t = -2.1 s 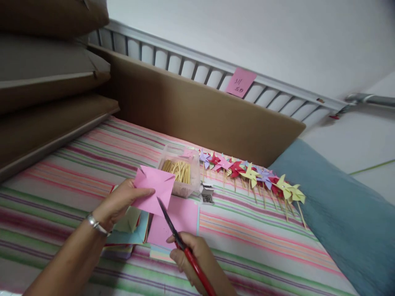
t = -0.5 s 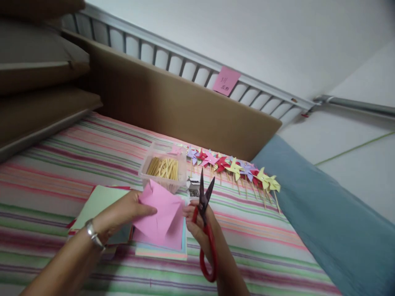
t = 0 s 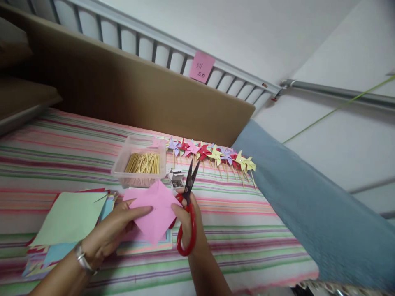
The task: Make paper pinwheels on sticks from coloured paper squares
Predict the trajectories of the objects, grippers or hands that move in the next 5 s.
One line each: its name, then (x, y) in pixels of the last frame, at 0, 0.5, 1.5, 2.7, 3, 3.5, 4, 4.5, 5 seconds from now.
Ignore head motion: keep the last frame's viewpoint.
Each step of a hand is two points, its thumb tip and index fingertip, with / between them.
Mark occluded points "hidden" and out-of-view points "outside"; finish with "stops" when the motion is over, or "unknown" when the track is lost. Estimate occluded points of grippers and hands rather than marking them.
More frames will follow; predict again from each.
pink paper square with diagonal cuts: (154, 210) (137, 192) (108, 187) (110, 189) (110, 189) (99, 183) (124, 191) (140, 193) (150, 195)
red-handled scissors: (187, 203) (171, 209) (141, 238) (135, 239) (136, 240) (155, 235) (189, 224) stops
left hand: (155, 206)/(158, 202) (143, 191)/(144, 187) (113, 186)/(115, 183) (112, 189)/(117, 185) (112, 189)/(117, 185) (104, 184)/(109, 179) (125, 191)/(131, 184) (146, 193)/(148, 188) (155, 195)/(155, 190)
right hand: (173, 205)/(177, 193) (160, 209)/(164, 197) (137, 247)/(136, 239) (134, 245)/(133, 243) (134, 246)/(134, 240) (167, 243)/(158, 232) (178, 208)/(174, 201) (181, 193)/(157, 201) (170, 201)/(167, 197)

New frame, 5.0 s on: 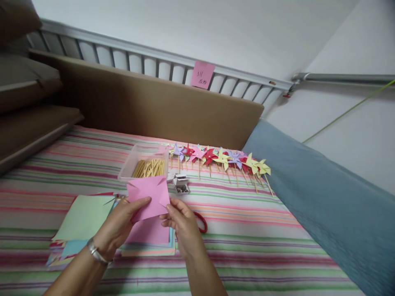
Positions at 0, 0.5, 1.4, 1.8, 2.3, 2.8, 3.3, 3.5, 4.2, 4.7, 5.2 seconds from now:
pink paper square with diagonal cuts: (149, 198) (158, 197) (140, 199) (144, 203) (148, 210) (149, 212) (149, 213) (152, 219) (158, 215) (155, 207) (139, 201)
left hand: (153, 198)/(154, 194) (154, 202)/(155, 197) (139, 199)/(136, 197) (144, 203)/(145, 206) (149, 211)/(151, 209) (151, 213)/(148, 214) (149, 215)/(150, 211) (148, 223)/(150, 217) (148, 203)/(152, 196) (155, 208)/(155, 210) (142, 200)/(140, 201)
right hand: (167, 204)/(166, 201) (174, 200)/(172, 203) (152, 216)/(144, 212) (150, 219)/(149, 221) (152, 217)/(150, 222) (153, 217)/(153, 220) (158, 215)/(163, 198) (158, 221)/(165, 192) (161, 217)/(168, 189) (157, 208)/(170, 187) (158, 212)/(160, 194)

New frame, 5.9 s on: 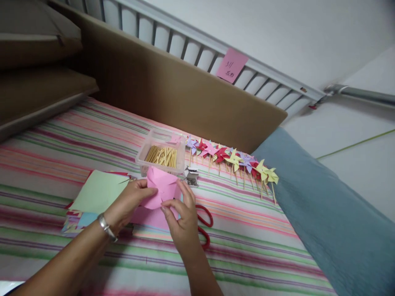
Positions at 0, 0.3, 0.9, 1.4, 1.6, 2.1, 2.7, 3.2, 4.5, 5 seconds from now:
pink paper square with diagonal cuts: (160, 188) (166, 193) (167, 195) (170, 204) (172, 215) (177, 208) (173, 200) (157, 189) (166, 196) (167, 197)
left hand: (162, 189)/(161, 189) (167, 196)/(165, 197) (169, 201)/(168, 203) (166, 209)/(164, 213) (168, 221)/(165, 221) (172, 202)/(174, 194) (175, 200)/(168, 205) (158, 187)/(154, 186) (167, 203)/(165, 205) (168, 203)/(161, 206)
right hand: (167, 206)/(162, 207) (169, 204)/(166, 205) (170, 203)/(169, 206) (178, 206)/(184, 183) (173, 219)/(174, 190) (177, 208)/(181, 183) (176, 198)/(183, 181) (170, 209)/(162, 196) (169, 204)/(167, 207) (170, 205)/(168, 207)

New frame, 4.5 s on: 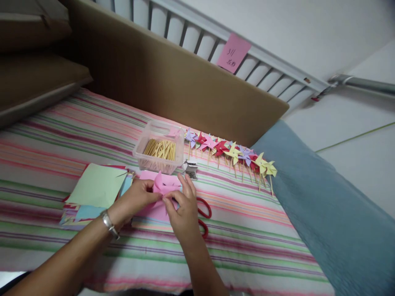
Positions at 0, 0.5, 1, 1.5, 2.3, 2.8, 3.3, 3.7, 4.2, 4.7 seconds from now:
pink paper square with diagonal cuts: (164, 189) (165, 190) (169, 205) (175, 195) (163, 188) (151, 178) (151, 180) (153, 180) stops
left hand: (165, 195)/(163, 198) (166, 196)/(159, 199) (167, 209)/(165, 212) (168, 184)/(170, 184) (165, 185)/(160, 188) (152, 176)/(146, 178) (153, 178)/(151, 178) (153, 178)/(152, 177) stops
right hand: (168, 197)/(165, 200) (168, 198)/(166, 199) (172, 208)/(169, 185) (179, 194)/(184, 180) (169, 193)/(176, 179) (161, 205)/(155, 187) (163, 200)/(157, 196) stops

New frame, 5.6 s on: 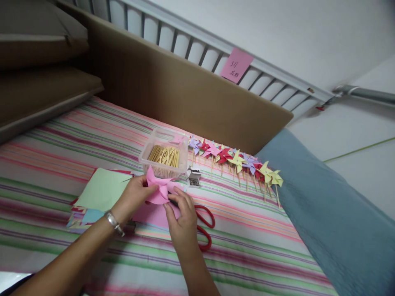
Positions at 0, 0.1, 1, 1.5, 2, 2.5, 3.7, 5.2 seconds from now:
pink paper square with diagonal cuts: (161, 187) (161, 187) (167, 196) (168, 196) (169, 196) (170, 197) (172, 199) (132, 164)
left hand: (161, 186)/(160, 185) (161, 186)/(161, 185) (173, 197)/(173, 193) (173, 198)/(172, 196) (175, 198)/(173, 199) (176, 198)/(171, 200) (177, 202)/(171, 200) (134, 166)/(126, 172)
right hand: (170, 204)/(167, 197) (170, 203)/(167, 197) (173, 201)/(170, 203) (174, 201)/(171, 203) (175, 201)/(172, 204) (177, 202)/(174, 203) (172, 204)/(177, 208) (197, 234)/(186, 215)

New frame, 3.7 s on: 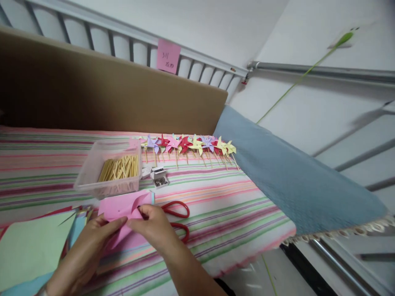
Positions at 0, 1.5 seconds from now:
pink paper square with diagonal cuts: (126, 218) (49, 205)
left hand: (131, 218)/(125, 219) (53, 206)/(42, 218)
right hand: (128, 223)/(135, 224) (118, 262)/(106, 244)

